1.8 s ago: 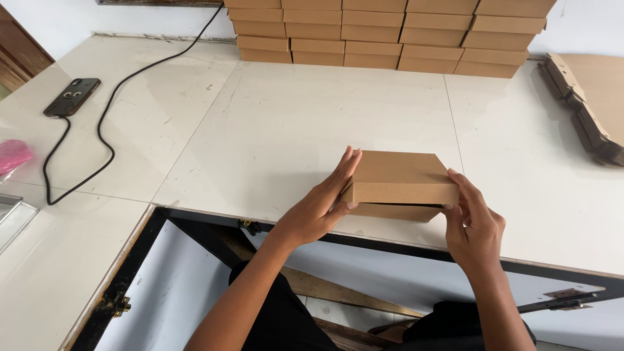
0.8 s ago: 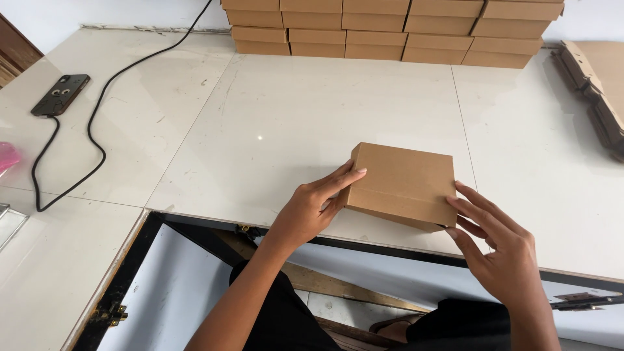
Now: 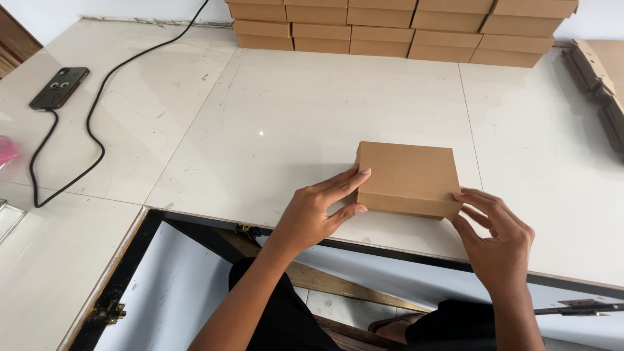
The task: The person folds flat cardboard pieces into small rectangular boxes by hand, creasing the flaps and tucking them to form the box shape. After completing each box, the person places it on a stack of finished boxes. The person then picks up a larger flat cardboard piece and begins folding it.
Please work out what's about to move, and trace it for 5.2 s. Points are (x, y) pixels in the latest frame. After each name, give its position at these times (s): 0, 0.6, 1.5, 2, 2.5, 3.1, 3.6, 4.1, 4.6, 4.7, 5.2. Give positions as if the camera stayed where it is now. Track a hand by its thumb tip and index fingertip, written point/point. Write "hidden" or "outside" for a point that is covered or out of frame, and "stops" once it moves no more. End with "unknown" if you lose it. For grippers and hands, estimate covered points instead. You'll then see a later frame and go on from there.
folded brown cardboard box: (408, 179) (403, 174) (401, 159) (403, 161) (439, 117) outside outside outside hidden hidden hidden
left hand: (363, 210)/(367, 173) (365, 197)/(366, 172) (350, 170)/(354, 157) (355, 175)/(356, 155) (383, 128)/(387, 122) (399, 140)/(401, 143) (396, 133)/(400, 139) (399, 134)/(401, 137) (397, 138)/(399, 143) stops
right hand: (453, 213)/(458, 196) (452, 203)/(453, 191) (422, 194)/(418, 137) (423, 191)/(419, 137) (463, 147)/(482, 93) outside outside outside (609, 152)/outside (601, 147)/outside outside

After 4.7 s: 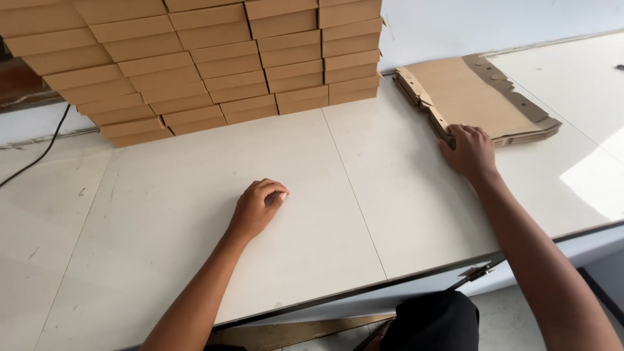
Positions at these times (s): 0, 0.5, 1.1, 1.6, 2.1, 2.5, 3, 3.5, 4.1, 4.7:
small bundle of flat cardboard blanks: hidden (473, 98) (474, 96) (474, 97) (477, 68) (445, 118) (336, 211) (306, 226) (309, 231) (313, 226)
left hand: (282, 196)/(287, 195) (279, 198)/(286, 198) (280, 198)/(285, 198) (279, 196)/(285, 196) (277, 196)/(285, 197) (305, 211)/(313, 180) (260, 252)/(260, 241) (332, 336)/(324, 314) (298, 295)/(302, 300) (305, 300)/(302, 303)
right hand: (438, 143)/(449, 130) (449, 128)/(452, 123) (461, 125)/(460, 118) (464, 125)/(465, 118) (515, 74)/(507, 74) (479, 142)/(471, 155) (449, 220)/(436, 213) (328, 317)/(318, 287) (323, 309)/(320, 286) (324, 293)/(326, 290)

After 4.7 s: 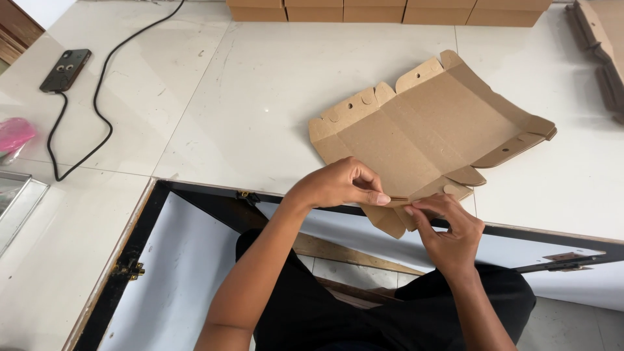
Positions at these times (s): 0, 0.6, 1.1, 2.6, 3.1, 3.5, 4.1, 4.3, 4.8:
left hand: (388, 203)/(383, 206) (388, 193)/(399, 185) (386, 237)/(399, 215) (388, 229)/(397, 219) (392, 224)/(396, 218) (390, 210)/(391, 208) (400, 197)/(387, 204) (399, 195)/(381, 203) (382, 190)/(382, 207)
right hand: (407, 205)/(412, 202) (410, 207)/(413, 210) (402, 221)/(401, 220) (399, 231)/(396, 214) (394, 222)/(395, 218) (403, 214)/(414, 202) (401, 216)/(408, 208) (401, 219)/(409, 211) (397, 217)/(396, 224)

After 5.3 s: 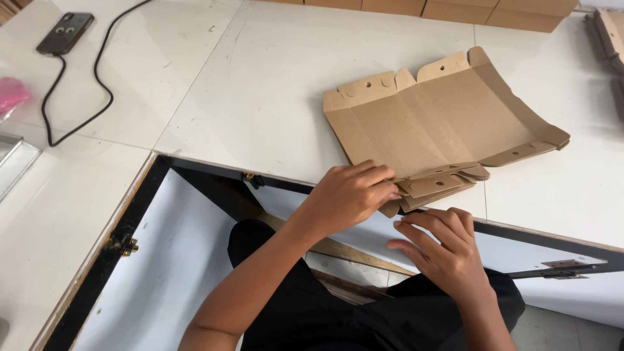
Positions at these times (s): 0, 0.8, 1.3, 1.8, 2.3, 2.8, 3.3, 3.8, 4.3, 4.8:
small bundle of flat cardboard blanks: (437, 125) (440, 126) (446, 126) (443, 139) (426, 134) (380, 113) (371, 111) (295, 111) (261, 120) (276, 81)
left hand: (394, 193)/(389, 192) (416, 192)/(416, 189) (416, 205)/(423, 197) (407, 239)/(422, 209) (354, 168)/(382, 174) (353, 103)/(347, 72) (329, 105)/(317, 82) (229, 82)/(203, 74) (280, 190)/(278, 188) (264, 149)/(264, 124)
right hand: (391, 238)/(396, 225) (429, 191)/(428, 193) (437, 199)/(437, 195) (444, 235)/(457, 222) (484, 210)/(510, 171) (438, 127)/(444, 95) (446, 117)/(458, 86) (374, 98)/(387, 62) (174, 42)/(161, 6) (293, 162)/(289, 131)

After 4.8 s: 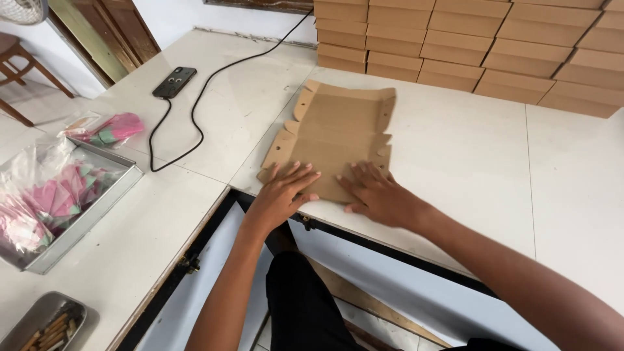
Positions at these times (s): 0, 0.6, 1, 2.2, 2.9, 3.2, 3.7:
small bundle of flat cardboard blanks: (336, 138) (312, 121) (318, 142) stops
single flat cardboard box blank: hidden (313, 117) (318, 106) (494, 190) (496, 260) (513, 257) (475, 201)
left hand: (320, 195)/(322, 173) (295, 161)/(288, 160) (301, 106)/(293, 103) (495, 265)/(490, 230) (447, 192)/(439, 157) (466, 190)/(473, 168) (474, 258)/(462, 216)
right hand: (342, 208)/(341, 180) (327, 166)/(334, 166) (363, 94)/(345, 90) (513, 244)/(496, 227) (424, 274)/(438, 220) (456, 275)/(470, 232) (489, 245)/(489, 216)

